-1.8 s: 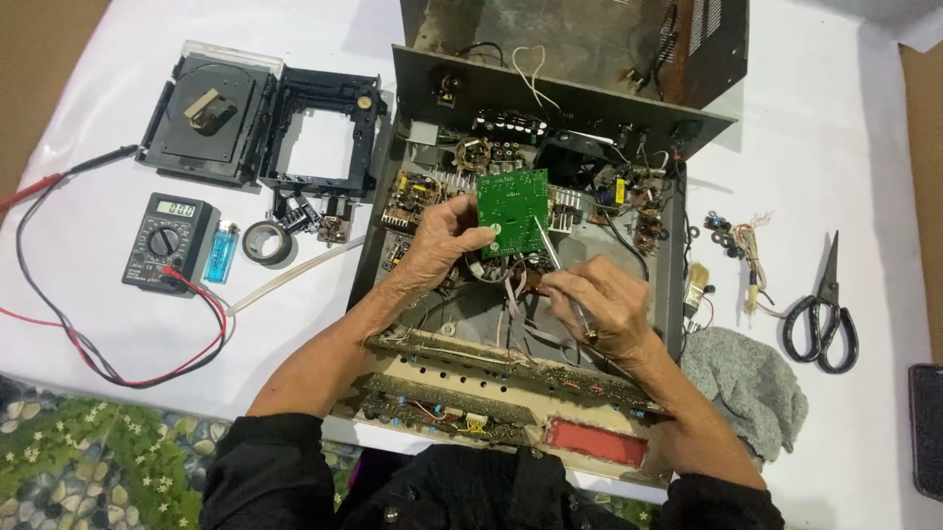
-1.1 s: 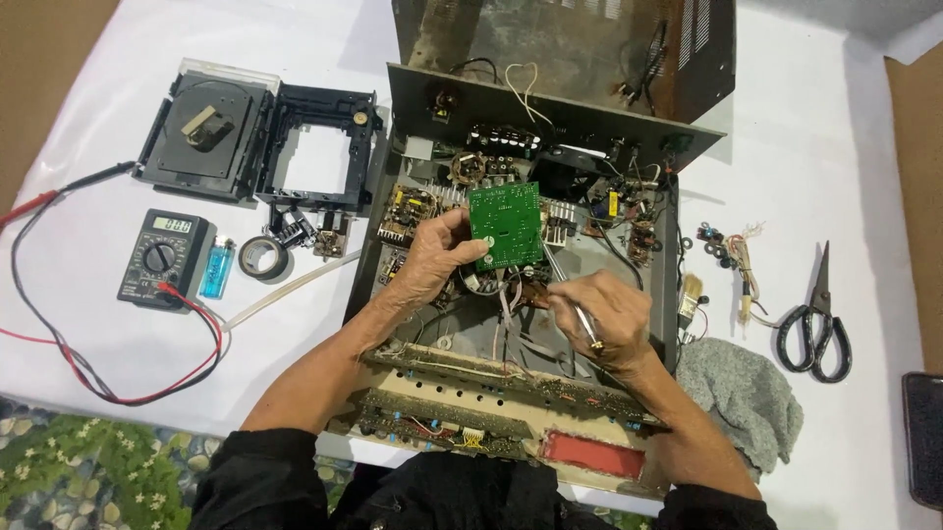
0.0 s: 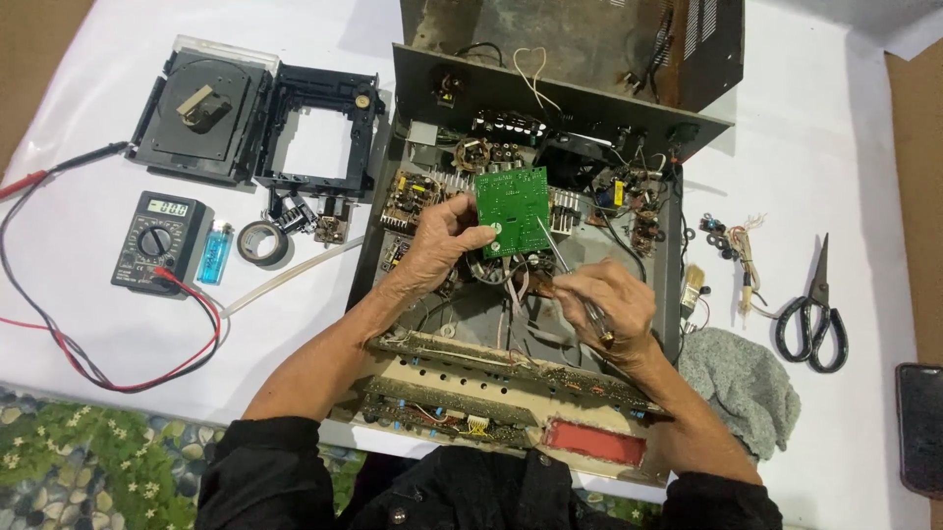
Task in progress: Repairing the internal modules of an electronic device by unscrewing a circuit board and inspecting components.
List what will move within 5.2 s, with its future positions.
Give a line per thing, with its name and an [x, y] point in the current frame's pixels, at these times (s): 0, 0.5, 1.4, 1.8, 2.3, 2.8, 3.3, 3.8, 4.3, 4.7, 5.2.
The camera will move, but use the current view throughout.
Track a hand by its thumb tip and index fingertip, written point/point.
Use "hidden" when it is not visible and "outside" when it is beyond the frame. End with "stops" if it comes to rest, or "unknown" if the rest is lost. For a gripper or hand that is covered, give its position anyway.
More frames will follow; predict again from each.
clear-handled screwdriver: [575, 281] [564, 291] [562, 298] [562, 298] [572, 299] [564, 301] [567, 300] [559, 299] [555, 302] stops
right hand: [564, 289]/[561, 282] [553, 298]/[553, 292] [553, 307]/[550, 300] [554, 302]/[552, 299] [559, 296]/[556, 296] [549, 302]/[546, 299] [553, 301]/[552, 297] [551, 301]/[545, 299] [546, 308]/[545, 306] [544, 312]/[540, 310] [545, 311]/[535, 312]

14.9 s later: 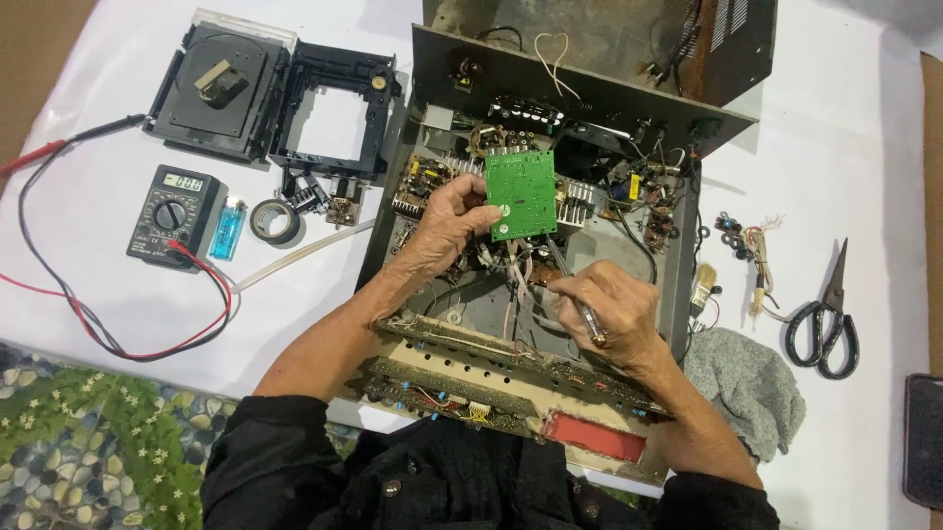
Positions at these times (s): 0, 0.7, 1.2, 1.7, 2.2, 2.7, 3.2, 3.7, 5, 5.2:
green circuit board: [522, 194] [521, 196] [524, 196] [525, 196] [527, 199] [526, 201] [526, 201] [530, 202] [531, 187] [543, 194]
clear-handled screwdriver: [573, 287] [569, 288] [570, 290] [562, 292] [561, 292] [558, 297] [554, 297] [555, 301] [594, 309] [580, 304]
left hand: [501, 207]/[496, 192] [502, 209]/[496, 195] [504, 209]/[498, 193] [506, 212]/[500, 196] [509, 212]/[497, 196] [511, 216]/[500, 197] [512, 217]/[500, 199] [514, 216]/[503, 201] [510, 208]/[499, 192] [522, 213]/[513, 194]
right hand: [568, 289]/[559, 287] [563, 292]/[556, 289] [562, 292]/[556, 290] [560, 297]/[547, 293] [560, 301]/[548, 298] [553, 307]/[541, 305] [555, 306]/[538, 303] [553, 309]/[538, 306] [586, 312]/[579, 320] [573, 309]/[566, 318]

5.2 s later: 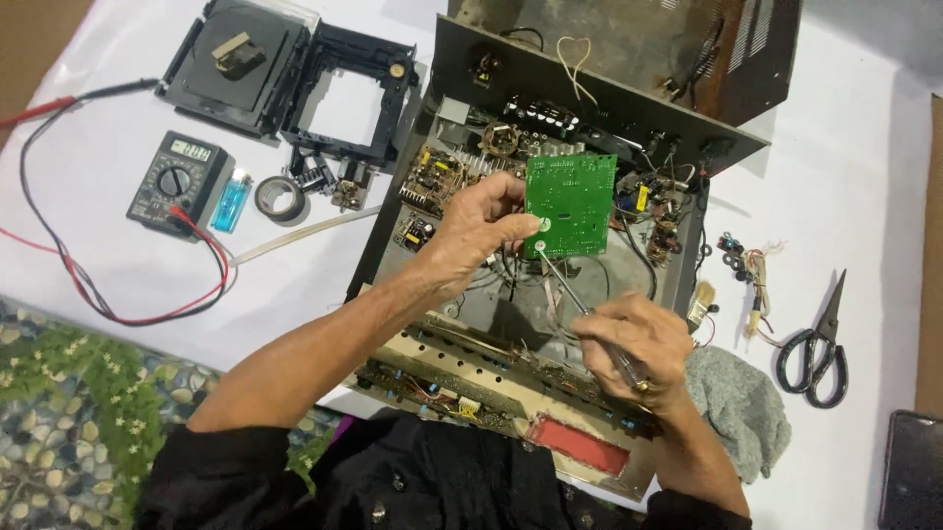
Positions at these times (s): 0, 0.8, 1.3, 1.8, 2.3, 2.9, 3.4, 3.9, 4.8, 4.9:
green circuit board: [569, 205] [578, 213] [578, 213] [580, 215] [580, 216] [575, 213] [580, 217] stops
clear-handled screwdriver: [592, 319] [591, 331] [587, 333] [587, 335] [576, 336] [593, 326] [586, 338] stops
right hand: [584, 324]/[576, 333] [587, 337]/[576, 338] [594, 341]/[576, 336] [599, 344]/[576, 339] [582, 349]/[556, 337] [591, 338]/[578, 332] [589, 347]/[573, 329] [594, 344]/[570, 340] [580, 347]/[560, 331] [585, 343]/[566, 332]

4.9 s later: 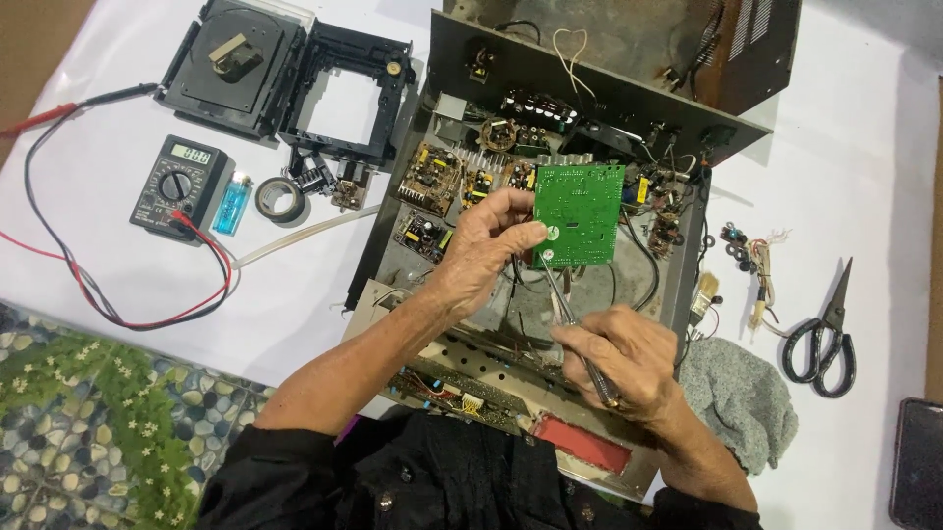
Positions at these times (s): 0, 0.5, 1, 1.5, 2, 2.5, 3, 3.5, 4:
green circuit board: [576, 215] [573, 216] [551, 232] [545, 236] [535, 239] [528, 240] stops
clear-handled screwdriver: [578, 331] [601, 320] [607, 292] [626, 295] [615, 295] [597, 294] [594, 295] [593, 297] [587, 297]
left hand: [550, 227]/[545, 206] [544, 228]/[542, 207] [521, 242]/[524, 221] [519, 241]/[516, 222] [509, 242]/[510, 231] [521, 265]/[507, 236] stops
right hand: [583, 338]/[563, 328] [598, 331]/[586, 326] [596, 298]/[587, 296] [619, 301]/[604, 292] [604, 296]/[599, 292] [590, 305]/[586, 295] [586, 299]/[586, 285] [583, 298]/[581, 286] [579, 304]/[578, 289]

